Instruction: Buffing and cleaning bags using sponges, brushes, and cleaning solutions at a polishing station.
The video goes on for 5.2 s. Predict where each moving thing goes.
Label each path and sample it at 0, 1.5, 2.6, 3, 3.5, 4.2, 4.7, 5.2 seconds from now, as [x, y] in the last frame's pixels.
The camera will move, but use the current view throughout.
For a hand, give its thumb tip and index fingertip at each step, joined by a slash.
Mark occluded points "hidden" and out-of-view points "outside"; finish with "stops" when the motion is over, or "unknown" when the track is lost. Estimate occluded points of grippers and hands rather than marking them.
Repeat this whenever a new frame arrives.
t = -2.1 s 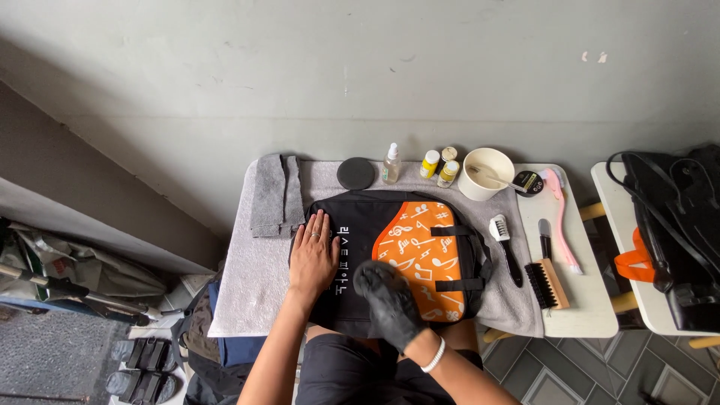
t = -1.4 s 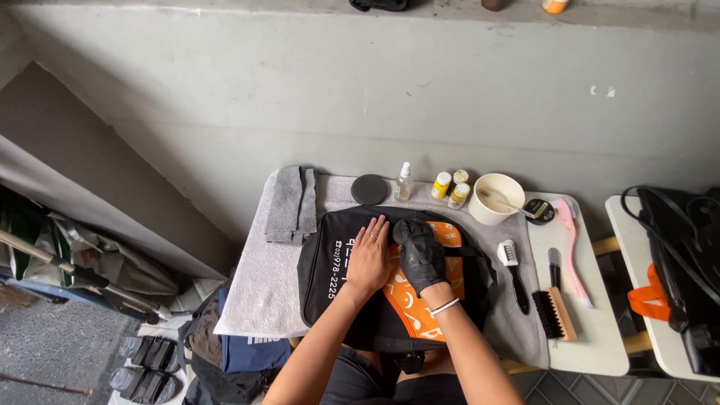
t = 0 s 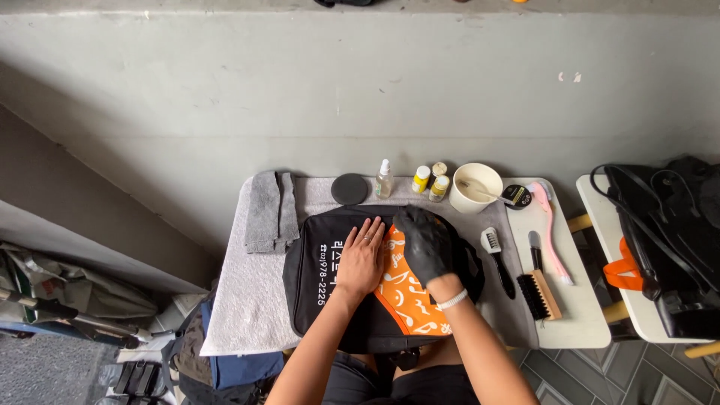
round black sponge pad: [409, 222] [425, 272] [420, 245] [425, 311] [426, 229] [413, 264] [426, 280] [408, 240]
right hand: [405, 228]/[393, 220] [419, 281]/[411, 260] [414, 251]/[410, 235] [412, 314]/[407, 299] [421, 236]/[412, 223] [407, 276]/[398, 257] [425, 288]/[413, 264] [399, 257]/[406, 229]

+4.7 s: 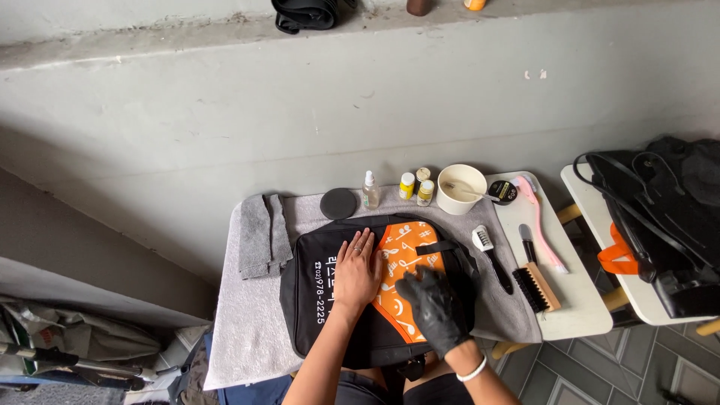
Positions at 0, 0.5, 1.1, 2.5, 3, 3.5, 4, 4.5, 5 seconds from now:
round black sponge pad: [421, 283] [400, 246] [412, 252] [488, 335] [509, 333] [499, 288] [469, 289] [483, 293] [513, 303]
left hand: [380, 254]/[373, 234] [374, 252]/[373, 231] [376, 254]/[373, 234] [452, 281]/[436, 272] [443, 287]/[437, 286] [416, 280]/[402, 270] [411, 286]/[401, 278] [445, 310]/[438, 301] [447, 290]/[429, 289]
right hand: [420, 291]/[406, 269] [393, 263]/[397, 235] [399, 257]/[391, 244] [502, 347]/[502, 326] [524, 341]/[522, 323] [499, 288]/[517, 280] [458, 288]/[470, 275] [494, 293]/[494, 283] [504, 293]/[516, 281]

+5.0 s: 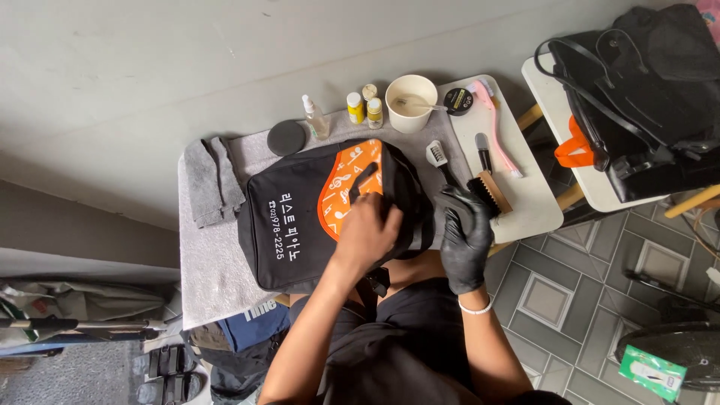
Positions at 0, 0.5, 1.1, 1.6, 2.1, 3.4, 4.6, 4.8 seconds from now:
black bag with orange music-note panel: [335, 216] [338, 188] [311, 211] [279, 218] [274, 220] [280, 225] stops
left hand: [396, 210]/[382, 212] [303, 248]/[306, 238] [248, 309]/[243, 328] [325, 302]/[283, 268] [369, 322]/[363, 300] [281, 256]/[272, 208] [228, 202]/[244, 196] [253, 206]/[255, 198]
right hand: [445, 204]/[455, 191] [399, 196]/[405, 181] [435, 137]/[459, 171] [333, 189]/[332, 193] [282, 223]/[276, 227] [324, 223]/[325, 222] [353, 218]/[356, 208] [360, 214]/[363, 205]

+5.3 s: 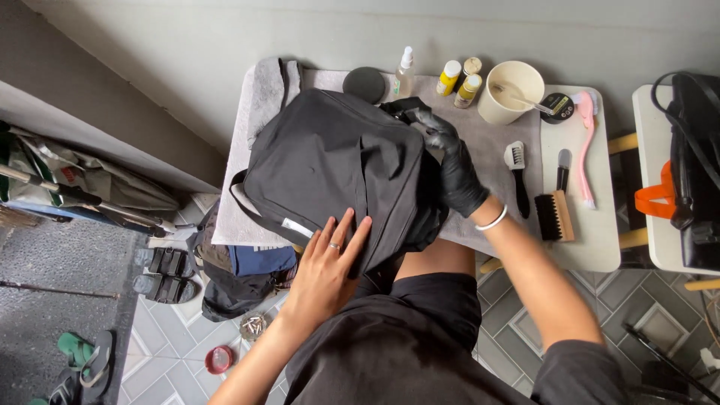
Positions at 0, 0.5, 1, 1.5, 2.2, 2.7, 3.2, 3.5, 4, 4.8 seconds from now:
left hand: [349, 278]/[366, 219] [304, 222]/[307, 250] [295, 217]/[267, 194] [346, 190]/[338, 157] [333, 175]/[326, 156] [343, 185]/[333, 158] [343, 186]/[332, 158] [343, 187]/[332, 158] [338, 188]/[322, 161] [297, 178]/[239, 164]
right hand: [415, 141]/[416, 124] [373, 142]/[365, 128] [346, 135]/[349, 118] [353, 139]/[346, 105] [332, 205]/[335, 197] [375, 202]/[369, 195] [352, 195]/[364, 181] [370, 212]/[371, 184] [559, 211]/[567, 199] [588, 164]/[614, 173]

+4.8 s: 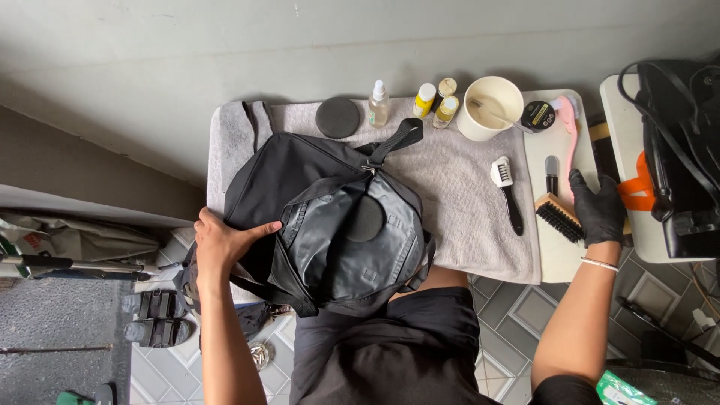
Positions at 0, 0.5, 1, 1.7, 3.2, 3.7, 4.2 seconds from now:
right hand: [574, 172]/[600, 174] [565, 174]/[596, 169] [559, 179]/[578, 166] [561, 178]/[586, 165] [558, 180]/[590, 180] [560, 178]/[591, 178] [558, 172]/[587, 165]

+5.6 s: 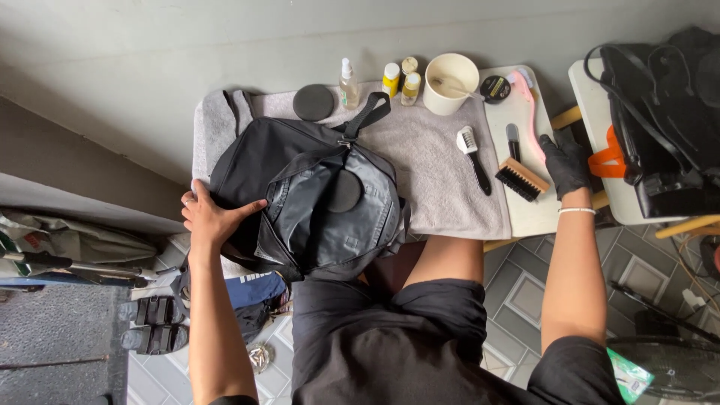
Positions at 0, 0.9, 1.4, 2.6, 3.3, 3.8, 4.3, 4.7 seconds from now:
left hand: [270, 203]/[195, 180] [266, 196]/[198, 178] [257, 200]/[203, 180] [265, 204]/[201, 183] [266, 202]/[201, 180] [262, 205]/[235, 160] [322, 194]/[304, 182] [330, 211]/[302, 181]
right hand: [540, 134]/[555, 132] [552, 153]/[565, 148] [558, 170]/[553, 171] [559, 164]/[549, 159] [562, 163]/[553, 159] [547, 162]/[552, 146] [472, 166]/[481, 143] [344, 223]/[336, 193]

